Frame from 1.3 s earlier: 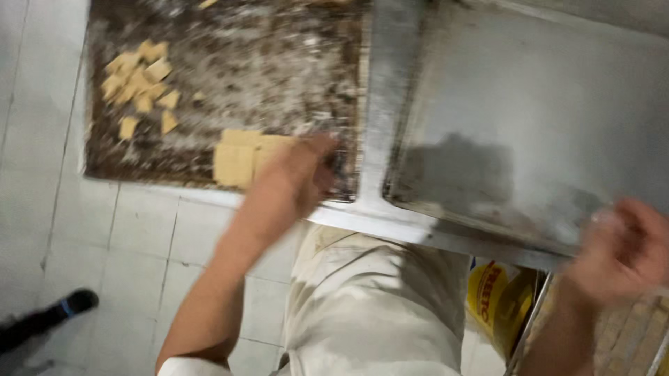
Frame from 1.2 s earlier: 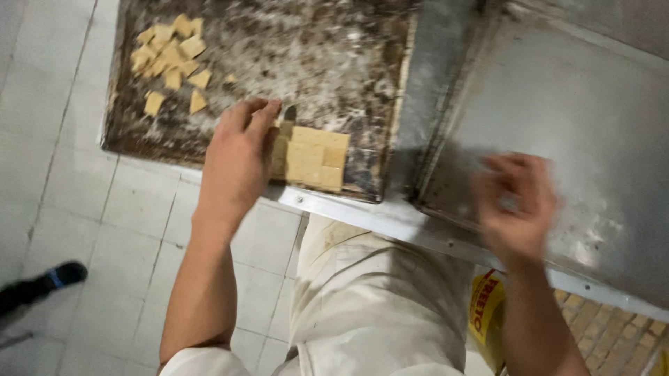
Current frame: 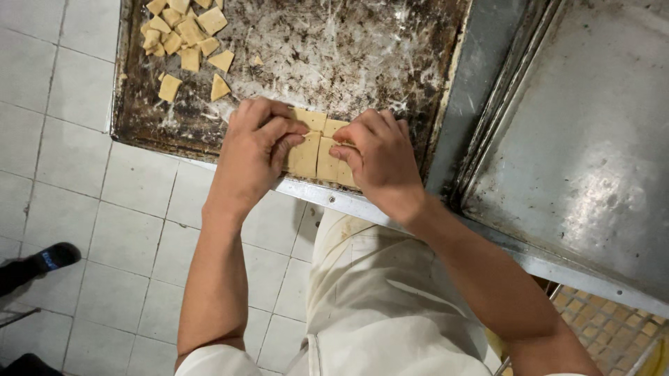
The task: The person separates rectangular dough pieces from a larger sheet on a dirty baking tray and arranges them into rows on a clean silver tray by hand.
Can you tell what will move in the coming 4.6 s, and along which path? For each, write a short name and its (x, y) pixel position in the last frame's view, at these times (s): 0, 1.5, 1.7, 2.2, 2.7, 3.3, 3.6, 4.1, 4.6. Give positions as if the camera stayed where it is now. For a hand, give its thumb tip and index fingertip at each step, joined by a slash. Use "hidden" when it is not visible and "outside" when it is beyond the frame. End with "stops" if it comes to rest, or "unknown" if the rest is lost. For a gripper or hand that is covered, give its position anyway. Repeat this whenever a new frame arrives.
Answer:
short dough strip: (298, 134) (486, 180) (482, 181) (506, 183) (500, 181) (493, 179) stops
dough strip: (337, 138) (531, 188) (507, 190) (521, 194) (549, 205) (544, 202) stops
short dough strip: hidden hidden hidden hidden hidden hidden (313, 125) (330, 107) outside
dough strip: hidden hidden hidden hidden hidden hidden (355, 124) (370, 91) (641, 173)
left hand: (302, 139)/(304, 129) (512, 204)/(528, 169) (509, 195)/(521, 168) (528, 203)/(544, 172) (530, 205)/(551, 173) (298, 143)/(317, 109) (318, 139)/(328, 112) (323, 102)/(331, 94) (621, 182)/(635, 176)
right hand: (332, 153)/(339, 144) (546, 212)/(561, 190) (519, 205)/(535, 177) (546, 209)/(561, 183) (555, 214)/(574, 180) (350, 151)/(360, 117) (349, 143)/(354, 119) (392, 95)/(379, 90) outside

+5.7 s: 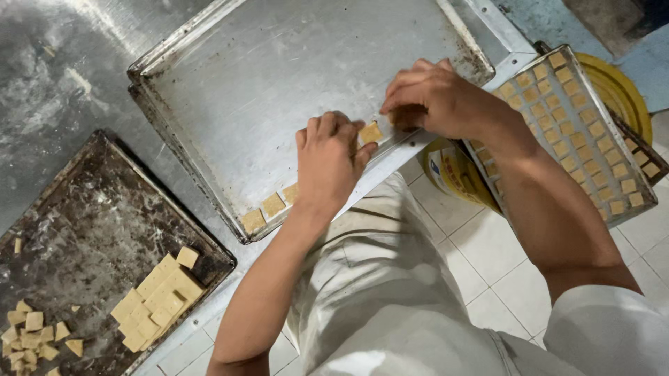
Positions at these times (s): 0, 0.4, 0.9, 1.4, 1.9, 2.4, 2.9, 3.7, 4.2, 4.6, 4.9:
short dough strip: (361, 136) hidden hidden hidden (406, 143) stops
dough strip: (403, 117) (409, 110) (409, 127) (410, 144) stops
short dough strip: hidden hidden hidden hidden hidden hidden (107, 344) (85, 296) (220, 200) (215, 206) hidden
dough strip: hidden hidden hidden hidden hidden hidden (81, 351) (52, 296) (214, 192) (209, 201) (248, 177)
left hand: (373, 149)/(361, 125) (384, 136)/(373, 112) (295, 206)/(284, 187) (157, 269)/(139, 253) (107, 347)/(103, 335) (114, 343)/(106, 333) (117, 340)/(106, 335) (91, 296)/(83, 295) (226, 209)/(223, 191) (216, 208)/(213, 191) (244, 180)/(236, 160)
right hand: (399, 124)/(384, 113) (410, 120)/(397, 101) (324, 198)/(314, 174) (222, 238)/(208, 229) (139, 331)/(127, 319) (145, 327)/(133, 318) (136, 330)/(122, 322) (126, 259)/(122, 250) (250, 186)/(246, 177) (246, 190)/(234, 177) (279, 163)/(269, 149)

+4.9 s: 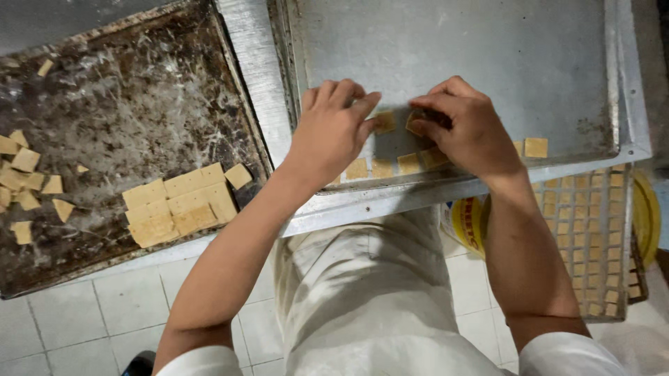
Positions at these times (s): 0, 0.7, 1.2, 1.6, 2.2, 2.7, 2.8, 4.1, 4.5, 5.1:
dough strip: (415, 123) (413, 163) stops
small dough square: (238, 175) (238, 175) (262, 137) (358, 93) (358, 112) (374, 142) stops
short dough strip: hidden hidden hidden hidden hidden hidden (192, 232) (420, 123) (394, 121) (401, 120)
dough strip: hidden hidden hidden hidden hidden hidden (226, 220) (453, 117) (438, 117) (443, 119)
left hand: (373, 124)/(375, 100) (191, 175)/(194, 156) (254, 158)/(255, 154) (332, 115)/(326, 108) (241, 154)/(234, 126) (174, 238)/(172, 223) (176, 241)/(174, 230) (429, 127)/(433, 113) (407, 143)/(405, 110) (409, 139)/(406, 113)
right hand: (412, 123)/(410, 104) (264, 178)/(260, 167) (262, 148)/(261, 144) (357, 94)/(357, 89) (321, 128)/(324, 110) (205, 235)/(207, 225) (210, 235)/(211, 226) (457, 116)/(458, 103) (433, 140)/(432, 108) (448, 143)/(446, 106)

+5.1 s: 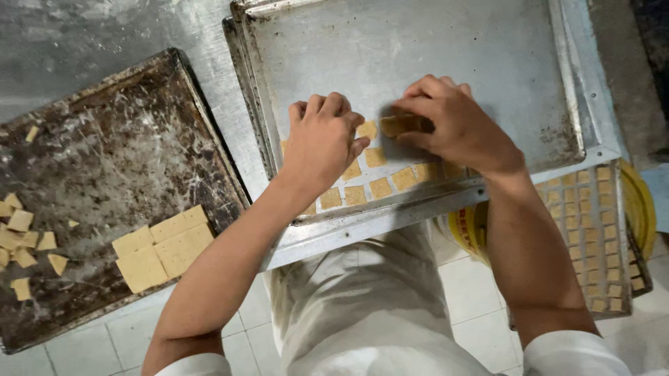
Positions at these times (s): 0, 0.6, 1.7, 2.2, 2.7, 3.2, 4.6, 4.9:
dark stained baking tray: (99, 201) (99, 201) (99, 201) (99, 201) (96, 169) (104, 152) stops
short dough strip: (364, 131) (375, 154) stops
dough strip: (400, 125) (417, 150) stops
short dough strip: hidden hidden hidden (165, 198) (155, 215) (313, 128) hidden hidden
dough strip: hidden hidden hidden (213, 172) (205, 178) (349, 92) (397, 106) (393, 110)
left hand: (366, 144)/(360, 121) (189, 300)/(146, 216) (149, 218)/(144, 206) (152, 220)/(150, 205) (153, 232)/(153, 225) (298, 149)/(295, 140) (366, 126)/(365, 107) (354, 130)/(356, 106)
right hand: (401, 144)/(395, 111) (275, 271)/(262, 248) (199, 197)/(203, 184) (180, 206)/(183, 194) (180, 210)/(185, 207) (329, 119)/(333, 111) (394, 117)/(392, 98) (391, 118)/(393, 93)

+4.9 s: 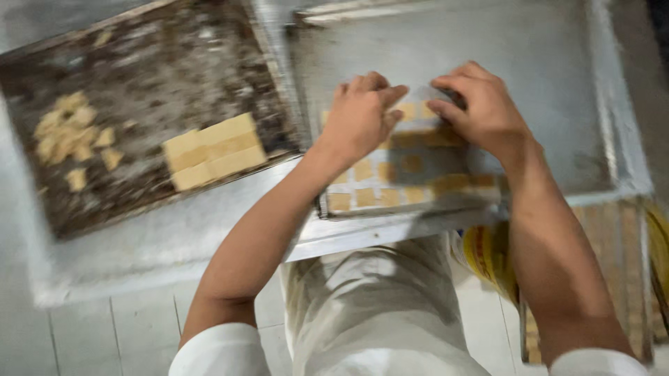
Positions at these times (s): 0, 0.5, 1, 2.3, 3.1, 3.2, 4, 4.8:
short dough strip: hidden hidden (192, 150) (359, 93) (347, 96) stops
dough strip: hidden hidden (230, 140) (395, 87) (399, 87) (398, 87) (391, 89) (391, 89)
left hand: (393, 114)/(397, 92) (212, 158)/(197, 133) (214, 166)/(202, 149) (356, 90)/(356, 80) (347, 101)/(342, 70) (322, 99)/(314, 71) (188, 156)/(192, 142) (193, 156)/(191, 148)
right hand: (428, 104)/(431, 84) (248, 144)/(244, 124) (230, 161)/(231, 146) (393, 84)/(393, 78) (394, 82)/(395, 66) (373, 91)/(375, 77) (234, 141)/(234, 136) (222, 143)/(225, 142)

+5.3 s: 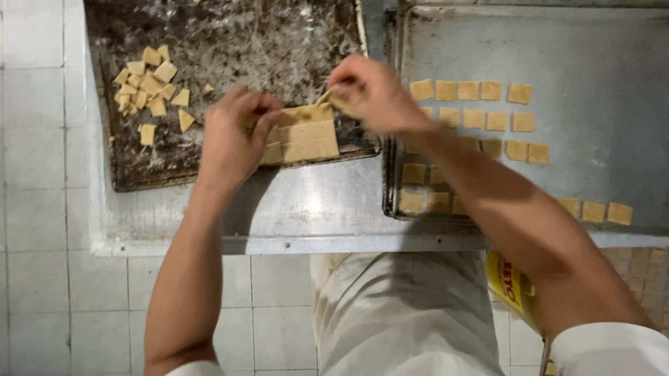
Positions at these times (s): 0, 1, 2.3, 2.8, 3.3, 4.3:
short dough strip: (261, 118) (423, 42) (439, 53) stops
dough strip: (337, 100) (462, 44) (501, 53) stops
short dough strip: hidden hidden (267, 117) (266, 120) (275, 94) (460, 16)
dough strip: hidden hidden (307, 113) (301, 115) (312, 76) (496, 17)
left hand: (280, 113)/(280, 108) (415, 51)/(430, 34) (264, 107)/(269, 87) (268, 121)/(275, 107) (268, 88)/(269, 85) (453, 27)/(458, 2)
right hand: (337, 90)/(336, 93) (454, 49)/(459, 26) (346, 94)/(344, 85) (301, 116)/(305, 106) (324, 70)/(315, 76) (503, 10)/outside

